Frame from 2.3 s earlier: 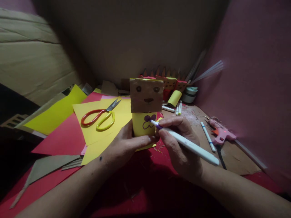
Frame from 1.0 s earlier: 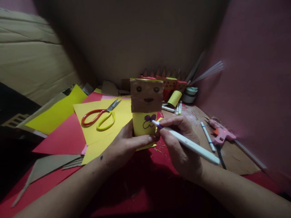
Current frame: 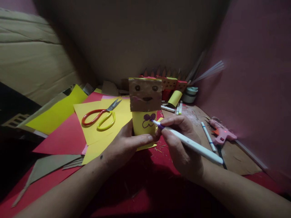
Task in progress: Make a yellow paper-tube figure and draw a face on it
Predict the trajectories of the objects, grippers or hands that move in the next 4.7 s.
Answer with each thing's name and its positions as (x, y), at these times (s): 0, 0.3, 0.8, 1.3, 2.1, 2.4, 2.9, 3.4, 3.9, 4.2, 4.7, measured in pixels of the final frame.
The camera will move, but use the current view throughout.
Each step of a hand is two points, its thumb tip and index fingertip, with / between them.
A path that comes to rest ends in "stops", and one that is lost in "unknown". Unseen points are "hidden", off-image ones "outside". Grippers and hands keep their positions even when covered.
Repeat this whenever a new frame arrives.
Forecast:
right hand: (161, 132)/(163, 129) (161, 131)/(162, 128) (162, 131)/(163, 129) (160, 134)/(161, 131) (163, 134)/(164, 130) (163, 131)/(163, 127) (162, 132)/(161, 129) (167, 130)/(167, 126) (159, 130)/(163, 127) stops

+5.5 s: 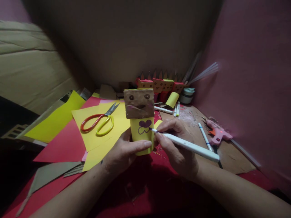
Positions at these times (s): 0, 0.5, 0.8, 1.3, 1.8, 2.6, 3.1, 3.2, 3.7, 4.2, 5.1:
white marker with purple tip: (185, 144) (186, 144) (186, 144) (185, 148) (183, 150) (183, 149) (183, 148) (183, 148) (185, 145) stops
right hand: (156, 136)/(160, 135) (156, 135)/(160, 135) (157, 136)/(160, 136) (156, 140)/(159, 141) (154, 142)/(158, 142) (155, 141)/(158, 142) (155, 140)/(158, 141) (155, 140)/(159, 142) (156, 137)/(160, 138) stops

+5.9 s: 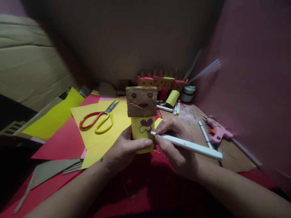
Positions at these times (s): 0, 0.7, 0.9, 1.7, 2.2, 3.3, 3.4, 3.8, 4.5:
right hand: (156, 138)/(161, 139) (158, 135)/(161, 134) (158, 133)/(162, 133) (157, 136)/(160, 136) (157, 134)/(161, 133) (156, 136)/(160, 134) (155, 136)/(159, 134) (155, 134)/(160, 134) (156, 136)/(160, 136)

